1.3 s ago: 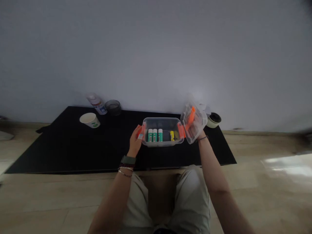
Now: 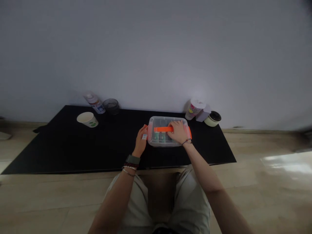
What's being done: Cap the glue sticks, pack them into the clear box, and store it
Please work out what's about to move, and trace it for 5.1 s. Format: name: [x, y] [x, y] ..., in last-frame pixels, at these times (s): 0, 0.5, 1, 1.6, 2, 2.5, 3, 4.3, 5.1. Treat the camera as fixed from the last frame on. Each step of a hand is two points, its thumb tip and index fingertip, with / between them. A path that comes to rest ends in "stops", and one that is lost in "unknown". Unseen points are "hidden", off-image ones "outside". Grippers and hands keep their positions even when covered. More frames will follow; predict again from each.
left hand: [146, 131]/[149, 127] [147, 126]/[148, 120] [159, 122]/[157, 115] [160, 123]/[157, 115] [159, 123]/[157, 115] [146, 119]/[144, 116] [152, 131]/[149, 127] [152, 131]/[148, 122] [153, 131]/[148, 121]
right hand: [169, 131]/[168, 130] [169, 127]/[170, 121] unknown

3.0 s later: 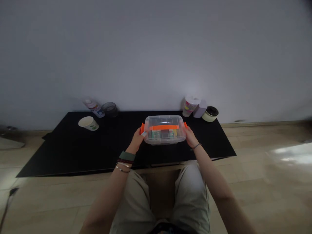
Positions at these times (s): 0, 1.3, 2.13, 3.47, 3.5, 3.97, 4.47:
white drawer: hidden hidden [185, 164] [191, 170] [191, 170] [189, 176] [190, 180]
left hand: [148, 129]/[146, 127] [149, 130]/[145, 121] [150, 130]/[146, 120] [165, 174]/[169, 168] [165, 175]/[169, 169] [166, 181]/[169, 177] [167, 190]/[170, 187]
right hand: [184, 125]/[180, 124] [182, 125]/[182, 122] [188, 125]/[187, 124] [183, 167]/[181, 168] [183, 167]/[181, 168] [179, 147]/[176, 144] [166, 126]/[164, 124]

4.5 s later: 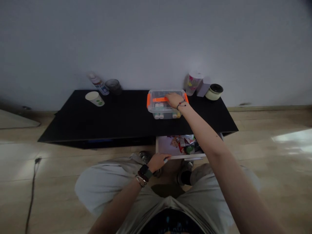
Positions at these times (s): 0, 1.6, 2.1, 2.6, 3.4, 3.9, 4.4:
clear plastic box with orange latches: [167, 107] hidden hidden [175, 155] [174, 143] hidden hidden
clear lid with orange handle: [167, 100] hidden hidden [176, 153] [174, 141] hidden hidden
white drawer: [190, 150] [194, 160] [194, 160] [193, 160] [193, 148] [193, 141] [194, 138]
left hand: [169, 159]/[171, 157] [169, 173]/[172, 170] [168, 173]/[172, 171] [169, 174]/[172, 171] [167, 153]/[170, 139] [166, 141]/[169, 131] [165, 137]/[169, 131]

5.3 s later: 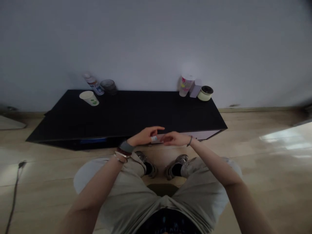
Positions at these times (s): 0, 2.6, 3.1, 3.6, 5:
clear plastic box with orange latches: [169, 141] [169, 141] [169, 141] [169, 144] [181, 136]
clear lid with orange handle: [168, 139] [168, 139] [168, 139] [169, 143] [181, 131]
white drawer: [188, 136] hidden [184, 148] [184, 148] hidden

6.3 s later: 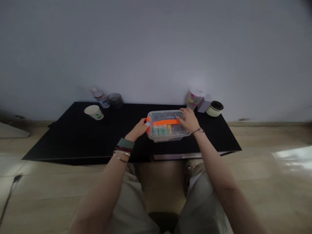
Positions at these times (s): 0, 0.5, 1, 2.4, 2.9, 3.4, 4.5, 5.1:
clear plastic box with orange latches: [168, 128] [169, 128] [169, 129] [157, 122] [154, 119] [154, 119] [146, 117] [146, 117]
clear lid with orange handle: [168, 124] [169, 124] [169, 124] [199, 130] [197, 127] stops
green and white glue stick: hidden hidden hidden [163, 123] [160, 122] [158, 117] [163, 160] [162, 135]
green and white glue stick: hidden hidden hidden [159, 124] [155, 122] [152, 124] [145, 121] [145, 121]
white glue stick cap: hidden hidden hidden [161, 119] [158, 119] [155, 111] [206, 112] [182, 128]
left hand: [150, 123]/[148, 120] [149, 123]/[148, 122] [147, 121]/[150, 125] [135, 122]/[134, 123] [157, 130]/[158, 127] [158, 134]/[158, 129] [172, 145]/[173, 163] [166, 135]/[163, 134]
right hand: [178, 119]/[179, 112] [189, 115]/[187, 114] [164, 125]/[169, 122] [194, 126]/[200, 126] [163, 111]/[165, 109] [150, 109]/[154, 107] [197, 107]/[190, 113] [182, 127]/[182, 125]

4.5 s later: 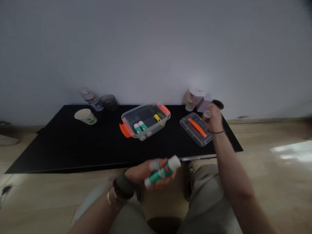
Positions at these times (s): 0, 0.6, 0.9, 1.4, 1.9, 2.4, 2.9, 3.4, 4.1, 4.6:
green and white glue stick: [162, 172] [160, 139] [156, 130] [165, 138] [172, 122] stops
green and white glue stick: [143, 127] [143, 127] [143, 127] [143, 127] [143, 127] [143, 127] [139, 125] [148, 131] [168, 144] [169, 148]
white glue stick cap: [207, 114] [181, 130] [180, 131] [180, 131] [179, 131] [179, 131] [179, 131] [179, 131] [179, 131] hidden
left hand: [171, 155]/[173, 174] [164, 138]/[161, 137] [158, 132]/[157, 131] [164, 141]/[164, 134] [161, 141]/[163, 135] [161, 144]/[161, 142] [154, 141]/[155, 138] [157, 135]/[156, 131] [173, 145]/[170, 148] [172, 138]/[174, 151]
right hand: [197, 110]/[190, 115] [181, 130]/[181, 127] [181, 128]/[183, 127] [168, 140]/[165, 134] [176, 124]/[177, 123] [141, 118]/[143, 116] [141, 128]/[140, 127] unknown

